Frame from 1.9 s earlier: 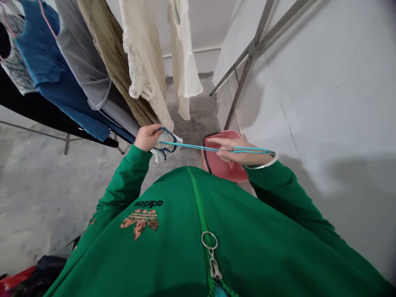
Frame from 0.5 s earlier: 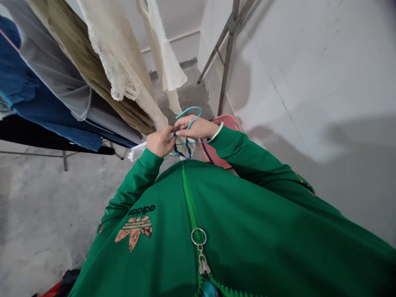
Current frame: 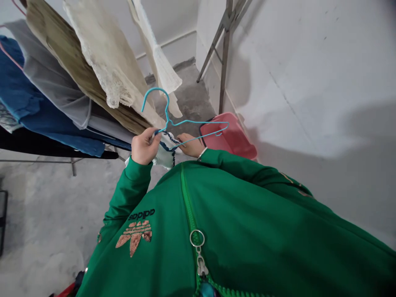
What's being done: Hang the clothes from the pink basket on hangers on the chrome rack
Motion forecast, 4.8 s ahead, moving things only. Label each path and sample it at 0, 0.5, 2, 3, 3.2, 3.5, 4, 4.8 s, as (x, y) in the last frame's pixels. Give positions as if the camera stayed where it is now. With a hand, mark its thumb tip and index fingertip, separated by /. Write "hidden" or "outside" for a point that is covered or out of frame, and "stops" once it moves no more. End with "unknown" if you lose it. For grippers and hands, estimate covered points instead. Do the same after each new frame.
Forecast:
white top with blue trim: (165, 150) (160, 152) (158, 146) (154, 144) (156, 141) (152, 138) (160, 143) (169, 132)
turquoise wire hanger: (173, 129) (166, 135) (149, 134) (140, 129) (136, 126) (138, 127) (145, 128) (168, 105)
left hand: (159, 134)/(159, 132) (150, 142)/(150, 139) (134, 140)/(135, 136) (129, 138)/(129, 133) (129, 137)/(129, 132) (130, 135)/(130, 130) (136, 135)/(138, 131) (127, 145)/(124, 145)
right hand: (177, 145)/(176, 142) (174, 142)/(176, 140) (197, 132)/(197, 128) (195, 136)/(193, 132) (190, 155)/(187, 155) (191, 125)/(185, 113) (180, 127)/(180, 128) (205, 106)/(201, 109)

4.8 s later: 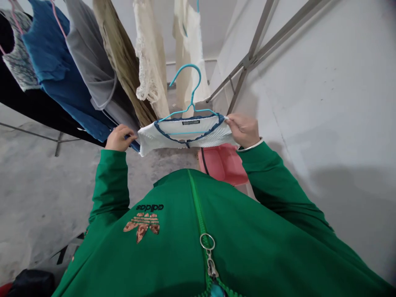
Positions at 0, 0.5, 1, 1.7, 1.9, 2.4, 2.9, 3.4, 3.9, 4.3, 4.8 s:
white top with blue trim: (184, 134) (183, 139) (175, 128) (178, 139) (185, 140) (194, 136) (208, 150) (215, 144) (212, 143) (221, 139) (284, 99)
turquoise wire hanger: (191, 111) (178, 112) (149, 101) (170, 109) (182, 106) (204, 103) (213, 120) (218, 111) (219, 105) (234, 102) outside
left hand: (138, 136)/(135, 135) (163, 121)/(161, 119) (133, 108)/(134, 115) (152, 114)/(150, 115) (151, 122)/(146, 111) (145, 128)/(144, 126) (163, 121)/(161, 112) (173, 115)/(175, 111) (170, 119)/(171, 114) (169, 118)/(170, 104) (173, 139)/(177, 136)
right hand: (226, 120)/(220, 122) (215, 123)/(209, 127) (220, 127)/(217, 128) (217, 123)/(209, 123) (229, 121)/(222, 121) (245, 122)/(239, 125) (256, 147)/(251, 151) (255, 144)/(250, 147) (256, 137)/(253, 141) (279, 131)/(271, 138) (377, 57)/(362, 77)

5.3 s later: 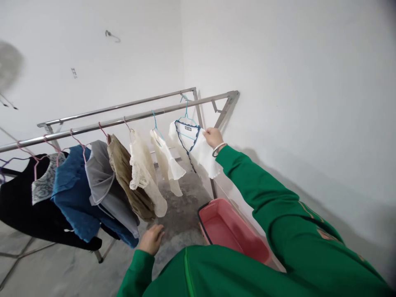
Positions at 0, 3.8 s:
white top with blue trim: (195, 147) (185, 157)
turquoise wire hanger: (186, 116) (184, 125)
right hand: (203, 133)/(203, 137) (190, 168)/(195, 164)

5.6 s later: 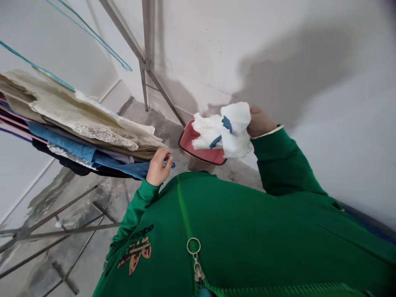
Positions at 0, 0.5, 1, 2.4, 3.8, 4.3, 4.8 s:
white top with blue trim: (224, 130) (200, 141) hidden hidden hidden hidden hidden
turquoise wire hanger: (37, 66) (37, 66) (37, 66) (57, 101) (60, 91) stops
cream top with flared sleeves: (93, 111) (93, 111) (63, 112) (101, 182) (214, 129) (206, 137) hidden
left hand: (171, 157)/(173, 153) (156, 152)/(159, 148) (120, 121)/(86, 113) (116, 152)/(119, 166) (175, 152)/(173, 143) (119, 178)/(122, 171) unknown
right hand: (227, 113)/(224, 115) (194, 120)/(195, 123) (134, 144)/(136, 144) (95, 139)/(86, 151) (222, 119)/(219, 116) (204, 124)/(201, 123) (136, 160)/(125, 149)

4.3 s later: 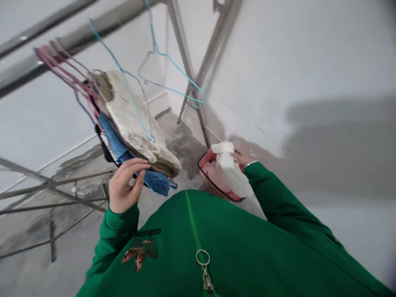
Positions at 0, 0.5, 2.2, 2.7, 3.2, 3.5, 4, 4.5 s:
turquoise wire hanger: (131, 92) (131, 92) (131, 92) (131, 92) (131, 92) (131, 92) (131, 92) (137, 62)
cream lace top: (136, 124) (129, 121) hidden (244, 142) (209, 174) stops
beige wire hanger: (84, 70) (84, 70) (84, 70) (84, 70) (84, 70) (84, 70) (111, 99) (143, 77)
right hand: (231, 152)/(228, 150) (160, 161)/(154, 149) unknown

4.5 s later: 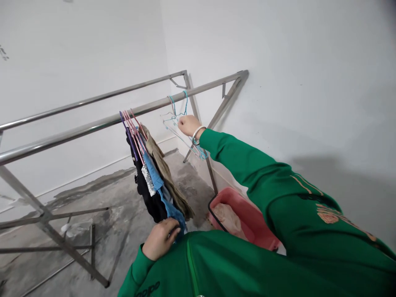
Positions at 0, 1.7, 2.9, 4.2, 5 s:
turquoise wire hanger: (178, 120) (219, 114) stops
beige wire hanger: (176, 128) (215, 114) stops
olive green garment: (167, 173) (177, 170) (165, 163) (171, 183) (198, 216)
dark pink wire hanger: (138, 124) (138, 124) (153, 150) (174, 138) (215, 112)
left hand: (179, 228)/(180, 231) (178, 149)/(170, 144) (170, 186)/(174, 195) (165, 179)/(166, 179) (202, 199)/(201, 196)
right hand: (180, 123)/(180, 126) (186, 161)/(181, 158) (173, 174)/(169, 160) (177, 133)/(176, 133) (223, 121)/(222, 118)

